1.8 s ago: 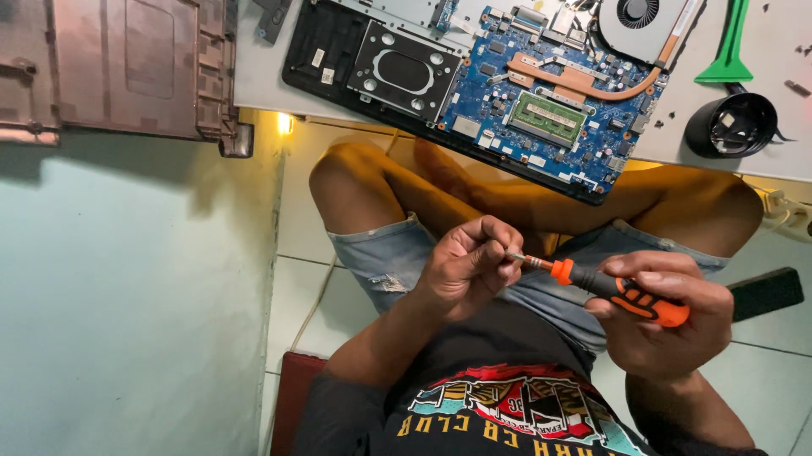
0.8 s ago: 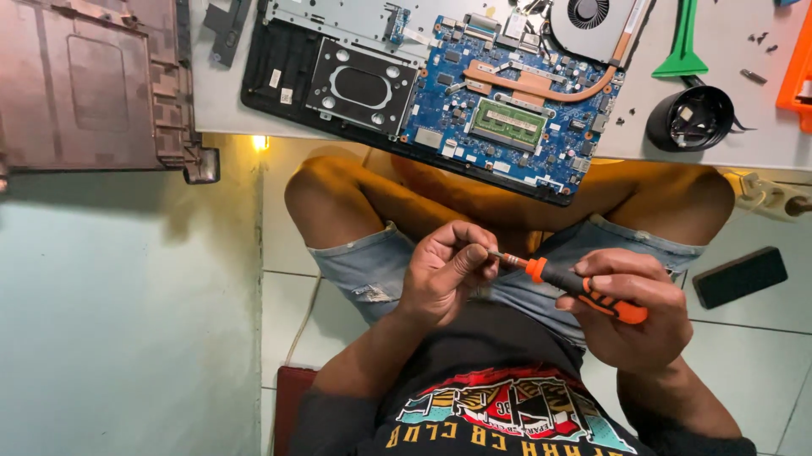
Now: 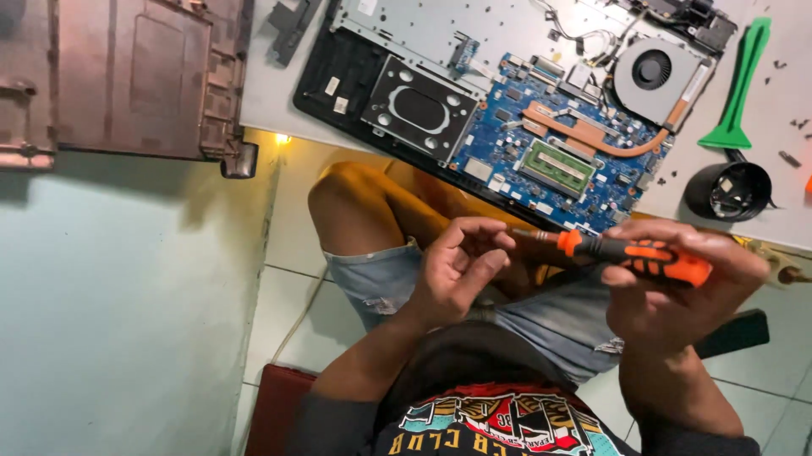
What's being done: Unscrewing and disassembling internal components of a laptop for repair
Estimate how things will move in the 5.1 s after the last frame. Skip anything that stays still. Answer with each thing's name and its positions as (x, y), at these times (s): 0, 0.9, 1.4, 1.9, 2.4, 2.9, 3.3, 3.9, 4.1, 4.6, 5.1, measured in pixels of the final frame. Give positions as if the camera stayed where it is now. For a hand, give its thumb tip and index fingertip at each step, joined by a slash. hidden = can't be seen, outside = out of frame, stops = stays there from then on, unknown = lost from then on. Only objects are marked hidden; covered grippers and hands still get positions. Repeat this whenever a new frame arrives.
orange and black screwdriver: (622, 252) (514, 153) (506, 155) (478, 166) (480, 171) (470, 159) (456, 158) (452, 159) (448, 154) (459, 156) (457, 165)
left hand: (496, 258)/(500, 227) (477, 223)/(465, 180) (476, 224)/(464, 180) (483, 225)/(465, 179) (487, 227)/(466, 179) (493, 230)/(468, 182) (492, 230)/(470, 180) (486, 231)/(469, 188) (487, 230)/(467, 181) stops
right hand: (607, 278)/(690, 250) (500, 176)/(560, 120) (493, 177)/(550, 124) (480, 184)/(482, 152) (481, 207)/(477, 143) (471, 183)/(452, 123) (455, 189)/(431, 123) (436, 182)/(412, 126) (446, 169)/(424, 129) (450, 183)/(435, 127) (459, 181)/(441, 141)

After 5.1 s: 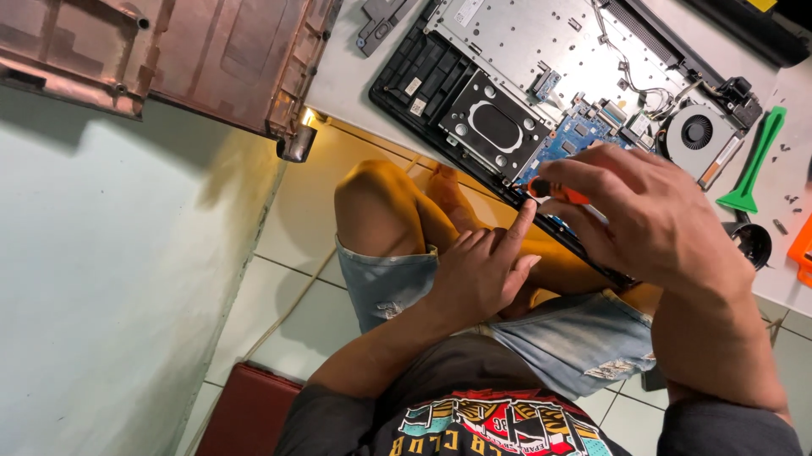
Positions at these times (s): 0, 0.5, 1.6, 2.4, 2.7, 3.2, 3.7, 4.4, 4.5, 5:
right hand: (555, 206)/(552, 167) (554, 212)/(540, 163) (539, 212)/(552, 158) (561, 204)/(544, 155) (554, 209)/(556, 152) (554, 209)/(549, 168) (548, 209)/(554, 158) (552, 204)/(545, 156) (548, 204)/(551, 159) (566, 201)/(555, 181)

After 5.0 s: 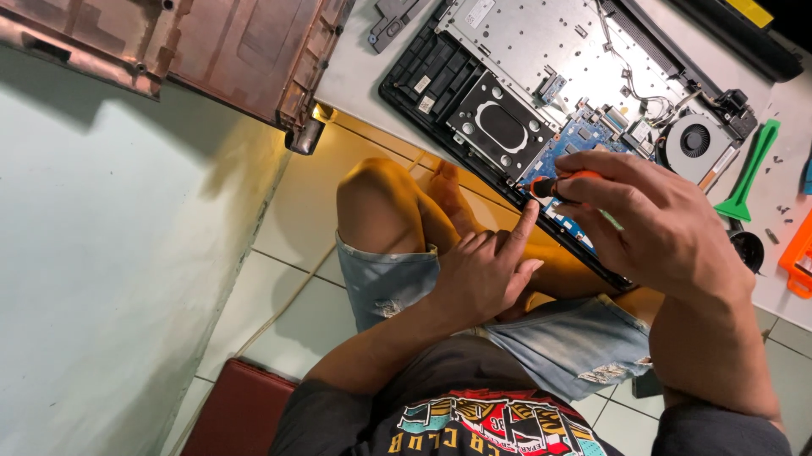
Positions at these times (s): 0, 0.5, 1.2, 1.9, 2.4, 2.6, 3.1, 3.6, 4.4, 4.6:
orange and black screwdriver: (563, 185) (566, 192) (572, 194) (571, 194) (559, 197) (564, 197) (564, 197) (565, 199) (758, 251) (759, 293)
left hand: (538, 260)/(535, 204) (539, 261)/(534, 205) (537, 263)/(533, 205) (538, 262)/(532, 205) (537, 263)/(533, 206) (537, 263)/(532, 205) (538, 264)/(532, 205) (537, 264)/(532, 206) (520, 248)/(520, 192) (519, 247)/(518, 192)
right hand: (572, 200)/(563, 180) (570, 204)/(570, 175) (585, 214)/(571, 175) (573, 210)/(570, 179) (566, 216)/(556, 184) (558, 214)/(563, 175) (571, 208)/(569, 158) (564, 211)/(566, 174) (804, 310)/(770, 264) (775, 337)/(760, 318)

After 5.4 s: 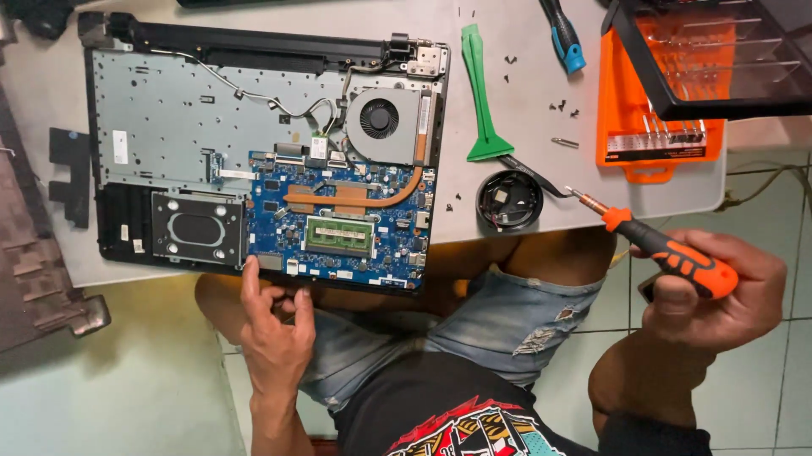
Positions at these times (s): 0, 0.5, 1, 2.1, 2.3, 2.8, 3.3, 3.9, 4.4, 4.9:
orange and black screwdriver: (660, 247) (622, 261) (573, 245) (636, 215) (645, 220) (639, 220) (625, 211) (635, 214) (632, 264) (629, 263)
left hand: (301, 295)/(251, 263) (303, 296)/(256, 261) (309, 297)/(260, 266) (373, 289)/(360, 261) (474, 290)/(467, 251) (530, 238)/(526, 214) (517, 217)/(526, 208) (503, 216)/(518, 204) (506, 264)/(507, 226) (495, 270)/(484, 229)
right hand: (680, 265)/(707, 242) (611, 296)/(654, 255) (546, 264)/(590, 240) (707, 222)/(665, 207) (719, 222)/(671, 209) (715, 224)/(664, 206) (694, 215)/(653, 209) (690, 228)/(665, 206) (698, 309)/(668, 241) (699, 307)/(659, 239)

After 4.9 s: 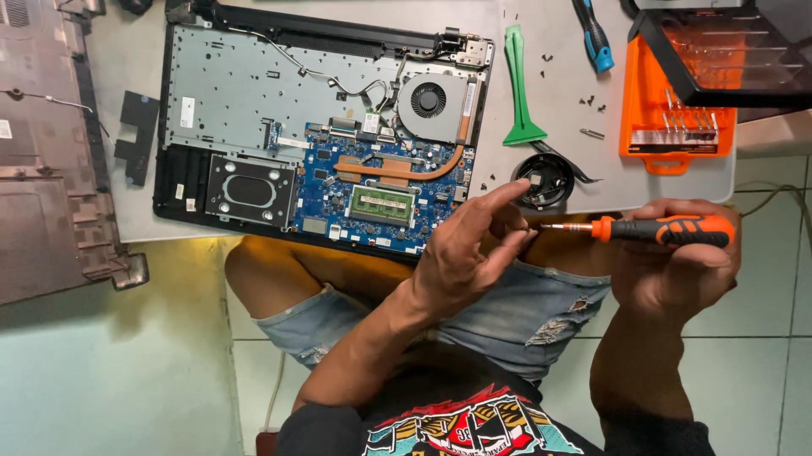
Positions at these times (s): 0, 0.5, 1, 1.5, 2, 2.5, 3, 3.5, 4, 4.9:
orange and black screwdriver: (647, 231) (651, 196) (681, 197) (653, 227) (620, 266) (589, 287) (538, 288) (453, 270) (379, 176) (291, 97)
left hand: (525, 233)/(523, 186) (556, 208)/(558, 197) (525, 195)/(531, 181) (505, 250)/(502, 236) (512, 259)/(504, 252) (500, 260)/(494, 257) (463, 263)/(460, 264) (381, 261)/(378, 258) (302, 243)/(272, 222) (299, 244)/(275, 220)
right hand: (713, 259)/(673, 214) (721, 205)/(675, 184) (757, 213)/(700, 202) (676, 233)/(714, 189) (619, 283)/(693, 250) (586, 313)/(657, 291) (534, 306)/(586, 290) (451, 286)/(485, 264) (385, 189)/(407, 155) (292, 110)/(291, 64)

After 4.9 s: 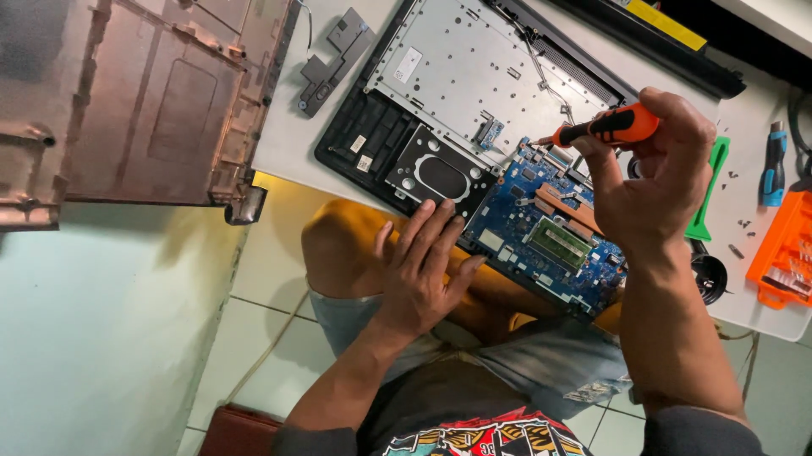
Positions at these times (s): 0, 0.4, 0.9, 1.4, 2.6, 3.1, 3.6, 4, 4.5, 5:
orange and black screwdriver: (601, 128) (595, 129) (592, 128) (741, 310) outside (811, 340) (790, 329) outside (808, 398) (796, 417)
left hand: (481, 256)/(464, 222) (482, 255)/(463, 222) (481, 256)/(464, 221) (567, 314)/(551, 280) (684, 268)/(678, 268) (680, 265)/(680, 260) (691, 285)/(692, 273) (729, 323)/(726, 299) (727, 363)/(723, 354) (704, 379)/(710, 372)
right hand: (579, 136)/(649, 106) (574, 136)/(642, 104) (568, 136)/(634, 104) (737, 314)/outside outside (792, 343)/outside (760, 330)/outside outside (789, 402)/outside (788, 426)/outside

